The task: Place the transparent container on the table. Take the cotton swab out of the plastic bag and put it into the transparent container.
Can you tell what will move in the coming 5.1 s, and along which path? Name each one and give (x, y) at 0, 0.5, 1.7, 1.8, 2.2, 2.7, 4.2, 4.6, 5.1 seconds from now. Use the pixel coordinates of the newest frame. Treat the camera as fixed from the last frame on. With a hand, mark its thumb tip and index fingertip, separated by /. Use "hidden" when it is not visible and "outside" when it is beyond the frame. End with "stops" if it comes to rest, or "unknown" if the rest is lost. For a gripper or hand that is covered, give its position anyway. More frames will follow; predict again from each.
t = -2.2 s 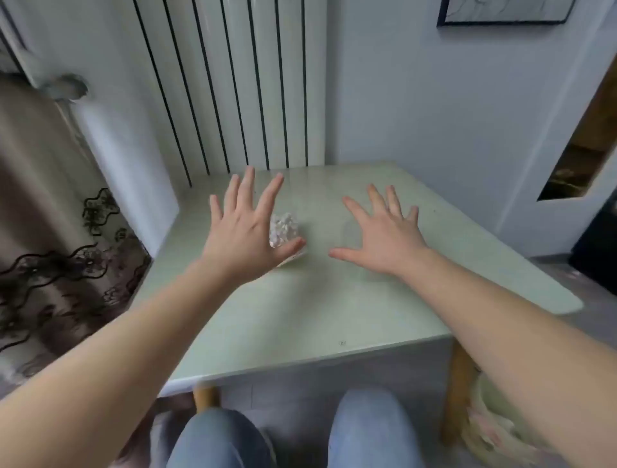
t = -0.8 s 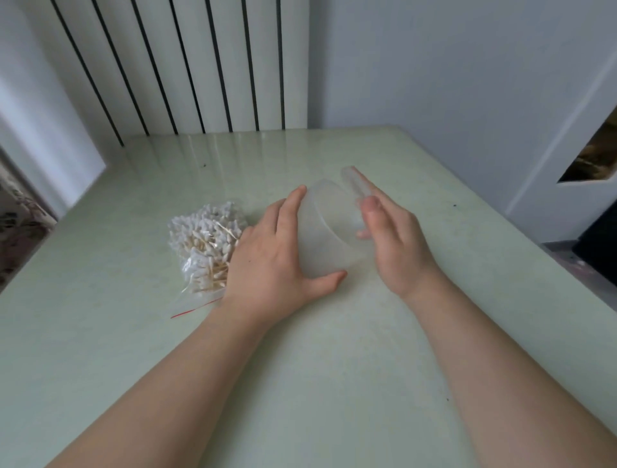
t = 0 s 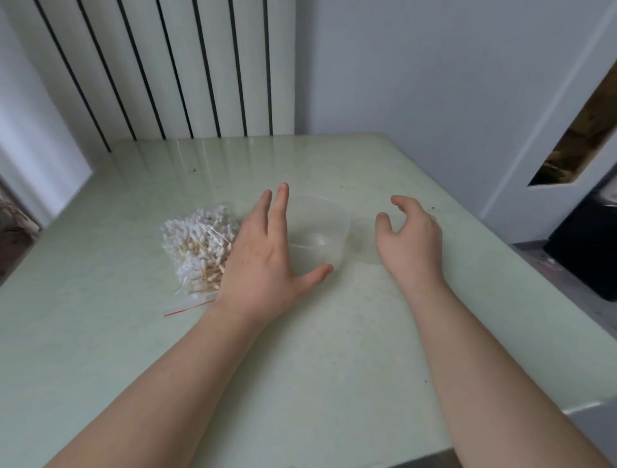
transparent plastic container: (316, 234) (295, 243) stops
plastic zip bag of cotton swabs: (200, 254) (210, 251) (200, 224) (200, 225) (194, 238) (164, 244) (158, 253) (158, 249) (143, 250)
bundle of cotton swabs: hidden hidden hidden hidden hidden hidden (217, 246) (228, 216) (230, 212)
left hand: (329, 263)/(279, 183) (239, 275)/(226, 220) (191, 249)/(196, 267) (188, 251)/(194, 266) (156, 267)/(152, 279) (169, 255)/(167, 248) (178, 241)/(194, 223) (183, 241)/(197, 221) (204, 244)/(208, 221)
right hand: (384, 214)/(393, 197) (332, 224)/(328, 201) (204, 254)/(202, 258) (207, 252)/(207, 257) (240, 239)/(236, 243) (190, 276)/(182, 277) (213, 251)/(216, 258) (225, 218)/(227, 225) (231, 203)/(228, 210)

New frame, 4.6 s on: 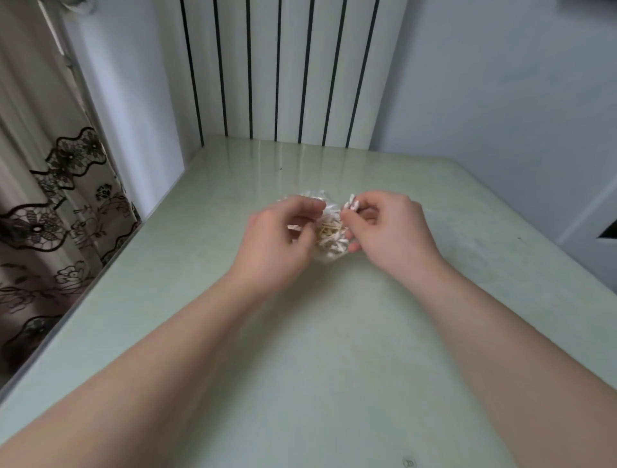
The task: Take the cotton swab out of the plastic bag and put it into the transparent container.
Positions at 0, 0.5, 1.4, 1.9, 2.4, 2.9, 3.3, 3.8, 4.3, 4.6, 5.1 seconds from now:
plastic zip bag of cotton swabs: (324, 222) (313, 220) (305, 221) stops
bundle of cotton swabs: (351, 208) (358, 204) (367, 197) (340, 216) (330, 225) (324, 229) (305, 225) (289, 219) (303, 218) (307, 220) (302, 222)
single cotton swab: hidden hidden (314, 295) (314, 295) (314, 295) (314, 295) (314, 295) (312, 295) (329, 238) hidden hidden
left hand: (306, 225)/(323, 209) (325, 231)/(328, 211) (316, 224)/(321, 238) (320, 223)/(342, 224) (322, 227)/(329, 252) (322, 231)/(332, 251) (309, 225)/(311, 230) (290, 219)/(300, 218) (304, 212)/(319, 222) (306, 213)/(315, 230) (309, 213)/(319, 234)
right hand: (347, 210)/(349, 217) (358, 197)/(358, 202) (373, 189)/(370, 189) (343, 211)/(348, 187) (334, 223)/(333, 203) (336, 228)/(342, 182) (338, 232)/(326, 215) (319, 297)/(307, 300) (329, 230)/(336, 205) (327, 235)/(326, 215) (317, 249)/(326, 233)

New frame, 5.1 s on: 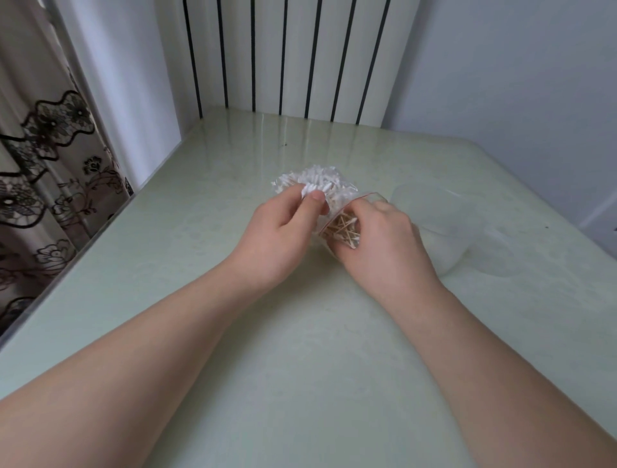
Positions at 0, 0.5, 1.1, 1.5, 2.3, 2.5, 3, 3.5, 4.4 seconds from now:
bundle of cotton swabs: (311, 200) (306, 196) (305, 197) (305, 196) (306, 200) (298, 193) (322, 221) (326, 222) (331, 228)
small bunch of cotton swabs: hidden (355, 226) (367, 209) (343, 220) (366, 207) (353, 214) (358, 206) (357, 216) hidden
left hand: (320, 189)/(331, 215) (308, 185)/(317, 212) (310, 194)/(317, 212) (312, 190)/(331, 205) (327, 186)/(302, 224) (308, 179)/(316, 210) (334, 216)/(340, 241) (338, 222)/(353, 236) (345, 230)/(345, 251)
right hand: (327, 233)/(337, 214) (359, 224)/(350, 217) (381, 195)/(374, 186) (362, 204)/(363, 191) (370, 195)/(373, 185) (357, 205)/(360, 194) (358, 196)/(356, 192) (355, 206)/(361, 177) (355, 217)/(327, 200)

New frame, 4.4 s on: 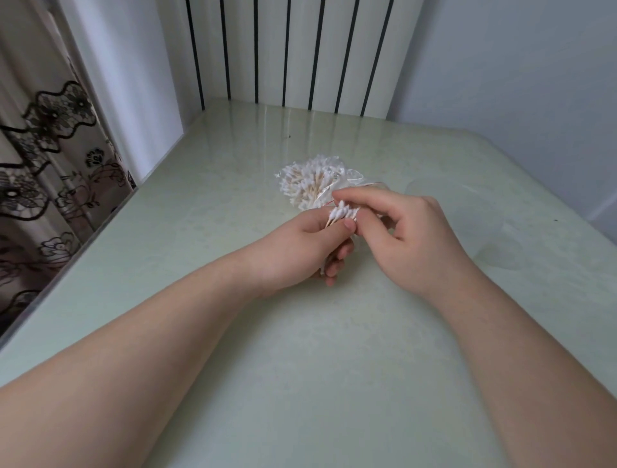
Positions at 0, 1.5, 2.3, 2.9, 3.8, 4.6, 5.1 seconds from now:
bundle of cotton swabs: (338, 220) (308, 187) (311, 190) (326, 203) (329, 207) (309, 198) (315, 204)
small bunch of cotton swabs: hidden (358, 199) (381, 195) (368, 197) (378, 193) (362, 206) (383, 207)
left hand: (353, 222)/(353, 243) (313, 182)/(327, 190) (319, 186)/(331, 195) (338, 199)/(355, 209) (348, 206)/(352, 227) (328, 185)/(337, 211) (332, 195)/(336, 220)
right hand: (363, 209)/(335, 191) (356, 201)/(366, 207) (386, 185)/(383, 180) (366, 193)/(362, 187) (374, 187)/(375, 180) (358, 200)/(359, 194) (362, 202)/(366, 178)

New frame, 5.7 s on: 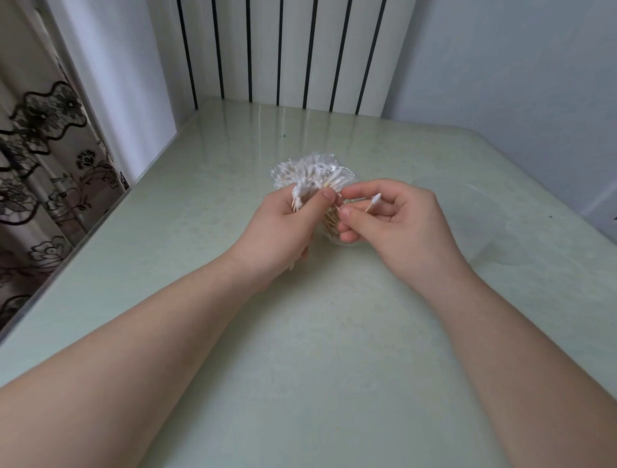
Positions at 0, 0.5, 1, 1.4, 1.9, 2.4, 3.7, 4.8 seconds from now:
bundle of cotton swabs: (302, 203) (310, 203) (327, 212) (302, 198) (291, 194) (313, 201) (314, 211) (293, 196)
single cotton swab: hidden (321, 259) (323, 288) (323, 288) (331, 254) hidden hidden hidden
left hand: (329, 187)/(330, 212) (326, 191)/(339, 204) (340, 209)/(345, 236) (316, 178)/(325, 207) (312, 182)/(310, 195) (328, 190)/(331, 217) (341, 208)/(346, 230) (313, 187)/(324, 197)
right hand: (346, 211)/(343, 195) (361, 203)/(350, 173) (347, 204)/(353, 205) (317, 289)/(323, 275) (345, 262)/(345, 264) (340, 214)/(340, 211) (314, 268)/(316, 191) (343, 214)/(346, 210)

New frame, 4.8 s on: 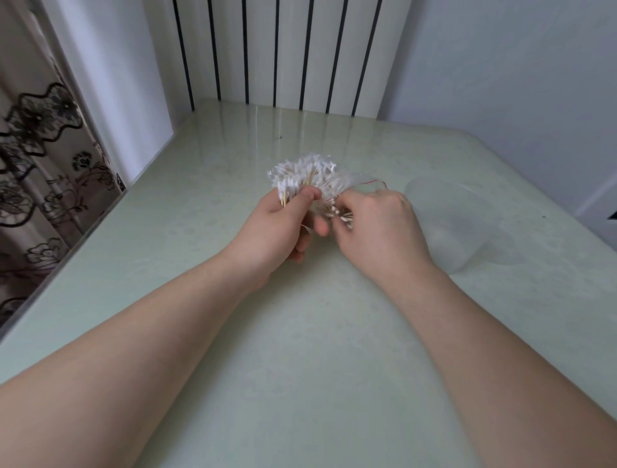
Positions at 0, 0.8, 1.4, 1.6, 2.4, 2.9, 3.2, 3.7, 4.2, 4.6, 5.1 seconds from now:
bundle of cotton swabs: (289, 197) (280, 192) (285, 197) (292, 200) (299, 205) (307, 210) (302, 205) (293, 197) (292, 201) (287, 199) (312, 216)
small bunch of cotton swabs: hidden (349, 209) (355, 207) (351, 214) (373, 192) (366, 203) (351, 212) (351, 212) (373, 194) (391, 185) (372, 193)
left hand: (309, 188)/(320, 198) (298, 179)/(309, 180) (303, 186)/(319, 193) (309, 189)/(323, 194) (311, 197)/(329, 201) (321, 204)/(338, 209) (319, 199)/(339, 193) (312, 190)/(333, 188) (310, 198)/(327, 203) (305, 193)/(325, 198) (338, 211)/(336, 240)
right hand: (338, 215)/(342, 210) (357, 206)/(345, 197) (362, 205)/(352, 197) (339, 221)/(340, 207) (361, 187)/(364, 199) (353, 201)/(361, 207) (340, 219)/(332, 201) (334, 214)/(344, 225) (356, 191)/(367, 206) (375, 182)/(374, 183) (356, 191)/(353, 192)

